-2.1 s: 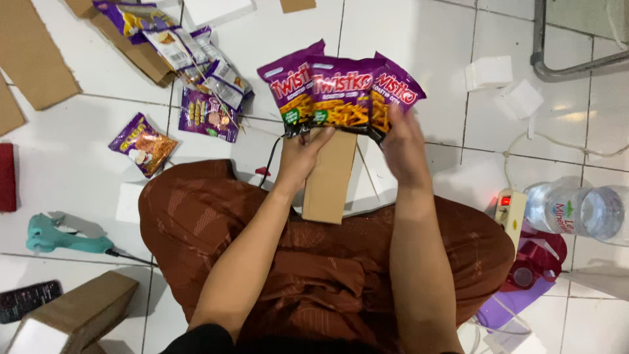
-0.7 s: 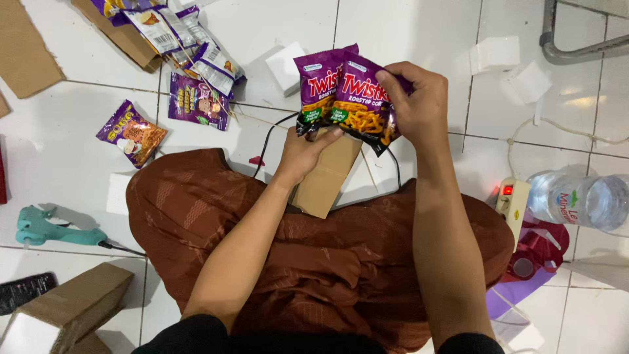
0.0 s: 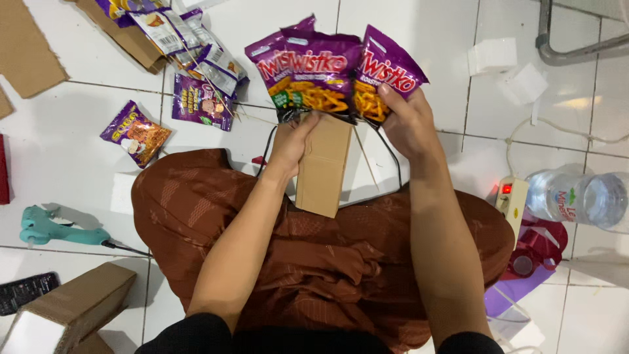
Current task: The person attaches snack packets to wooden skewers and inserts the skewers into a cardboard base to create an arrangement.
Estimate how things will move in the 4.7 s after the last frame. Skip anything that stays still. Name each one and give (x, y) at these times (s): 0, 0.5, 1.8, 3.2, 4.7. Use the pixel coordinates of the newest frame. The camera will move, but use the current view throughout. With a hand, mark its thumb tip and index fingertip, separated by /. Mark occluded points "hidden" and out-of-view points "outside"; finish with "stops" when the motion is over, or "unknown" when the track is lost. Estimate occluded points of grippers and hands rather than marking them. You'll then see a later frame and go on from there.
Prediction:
cardboard base with skewered Twistko packets: (329, 113) (340, 115) (327, 91) (339, 105) (336, 102)
left hand: (322, 110)/(323, 119) (283, 96)/(292, 84) (215, 83)/(231, 80) (297, 124)/(275, 86) (314, 102)/(282, 81)
right hand: (381, 86)/(377, 66) (392, 81)/(385, 74) (345, 139)/(345, 121) (362, 149)/(355, 135) (322, 147)/(359, 124)

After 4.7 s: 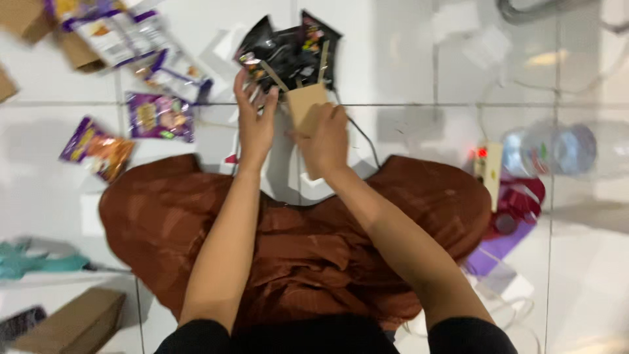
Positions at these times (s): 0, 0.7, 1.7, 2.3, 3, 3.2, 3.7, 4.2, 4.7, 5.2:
cardboard base with skewered Twistko packets: (300, 87) (314, 102) (286, 99) (286, 99) (286, 99) (286, 99) (286, 99) (303, 90) stops
red tape dispenser: outside outside outside outside outside outside (364, 67) (369, 64) (372, 59) (374, 59)
foam-filled cardboard box: (69, 325) (69, 325) (69, 325) (55, 313) (30, 301) stops
left hand: (274, 90)/(238, 72) (308, 146)/(302, 124) (0, 258)/outside outside outside (51, 176)/outside (369, 129)/(341, 108) (325, 139)/(313, 90) (325, 139)/(307, 90) (328, 139)/(308, 88)
right hand: (291, 135)/(325, 106) (313, 134)/(315, 130) (80, 241)/(88, 244) (17, 226)/(29, 227) (73, 193)/(78, 197) (108, 203)/(82, 142) (349, 105)/(383, 83) (350, 98)/(380, 80) (381, 74)/(379, 77) (376, 99)/(375, 104)

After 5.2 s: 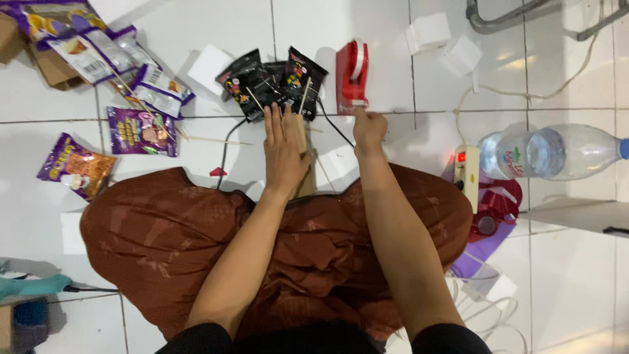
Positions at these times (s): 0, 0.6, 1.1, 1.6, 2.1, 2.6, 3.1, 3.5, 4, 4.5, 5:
cardboard base with skewered Twistko packets: (282, 108) (292, 108) (283, 116) (289, 130) (290, 133) (289, 135) (287, 135) (290, 136) (294, 135) stops
left hand: (310, 155)/(288, 107) (304, 144)/(280, 106) (231, 96)/(232, 100) (255, 110)/(240, 118) (259, 110)/(251, 121) (255, 98)/(246, 107) (247, 99)/(243, 103) (246, 96)/(244, 100) (250, 93)/(249, 101) stops
right hand: (356, 113)/(356, 118) (301, 122)/(319, 111) (301, 139)/(325, 106) (306, 128)/(325, 106) (295, 123)/(306, 102) (293, 128)/(302, 106) (290, 126)/(300, 104) (292, 127)/(300, 100) (270, 88)/(243, 69) (256, 98)/(251, 83) (277, 93)/(272, 76)

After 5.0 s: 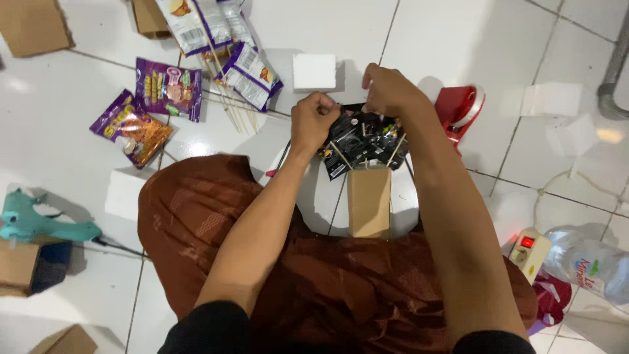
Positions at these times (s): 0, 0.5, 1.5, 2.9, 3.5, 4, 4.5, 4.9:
cardboard base with skewered Twistko packets: (367, 162) (360, 171) (356, 182) (366, 164) (388, 185) (393, 184) (387, 179) (376, 170)
left hand: (340, 107)/(334, 108) (319, 131)/(312, 131) (331, 122)/(326, 120) (329, 123)/(321, 124) (341, 149)/(335, 149) (343, 153)/(340, 150) (333, 148)/(329, 145) (326, 126)/(321, 127)
right hand: (365, 111)/(367, 91) (370, 135)/(396, 107) (346, 145)/(358, 109) (457, 160)/(460, 168) (356, 170)/(365, 165) (353, 161)/(367, 172) (344, 166)/(360, 170) (398, 156)/(413, 156)

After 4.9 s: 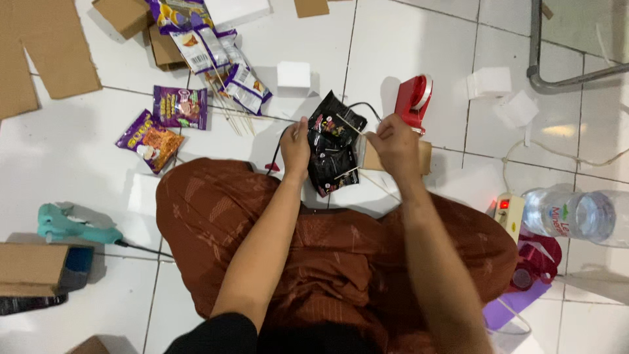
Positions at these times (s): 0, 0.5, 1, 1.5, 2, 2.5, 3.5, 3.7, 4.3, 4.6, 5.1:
cardboard base with skewered Twistko packets: (354, 149) (352, 146) (361, 115) (371, 91) (375, 88) (374, 94) (366, 119) (347, 110) (374, 93) (339, 121) (354, 107)
Tic Tac snack packet on skewer: (200, 48) (200, 48) (200, 48) (200, 48) (200, 48) (200, 48) (200, 48) (200, 48) (200, 48) (200, 48) (202, 66)
left hand: (305, 115)/(303, 123) (352, 145)/(333, 115) (324, 126)/(286, 96) (316, 115)/(310, 117) (311, 112)/(303, 117) (324, 115)/(337, 117) (368, 152)/(354, 135) (352, 140)/(332, 126) (250, 114)/(218, 101) (258, 116)/(230, 101) (216, 100)/(216, 102)
right hand: (368, 133)/(380, 130) (374, 173)/(379, 139) (383, 151)/(400, 137) (383, 140)/(407, 131) (382, 135)/(411, 126) (386, 127)/(385, 118) (415, 108)/(413, 100) (400, 119)/(386, 125) (366, 133)/(363, 125) (346, 162)/(344, 149) (355, 146)/(355, 138)

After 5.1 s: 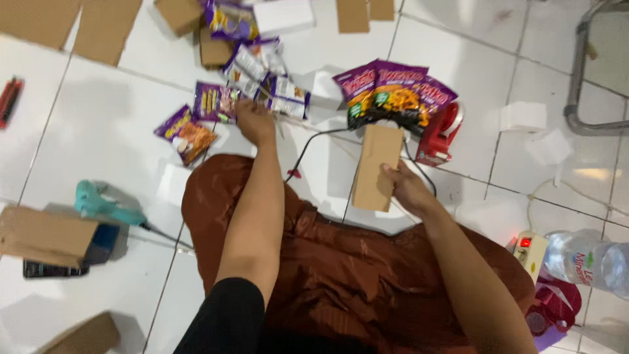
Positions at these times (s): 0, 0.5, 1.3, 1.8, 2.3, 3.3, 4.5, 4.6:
cardboard base with skewered Twistko packets: (386, 126) (387, 130) (386, 141) (385, 146) (388, 133) (395, 157) stops
large purple and yellow snack packet on skewer: (231, 21) (232, 11) (468, 79) (506, 80) (507, 76) hidden hidden hidden
Tic Tac snack packet on skewer: (246, 69) (221, 78) (230, 89) stops
left hand: (253, 102)/(253, 104) (242, 107)/(240, 100) (386, 176)/(396, 171) (396, 191)/(372, 153) (382, 186)/(367, 136) (394, 190)/(388, 174) stops
right hand: (383, 163)/(383, 155) (384, 164)/(381, 162) (397, 151)/(392, 148) (441, 140)/(438, 140) (476, 145)/(470, 140) (452, 91)/(437, 100) (450, 102)/(440, 108) (445, 105)/(432, 111)

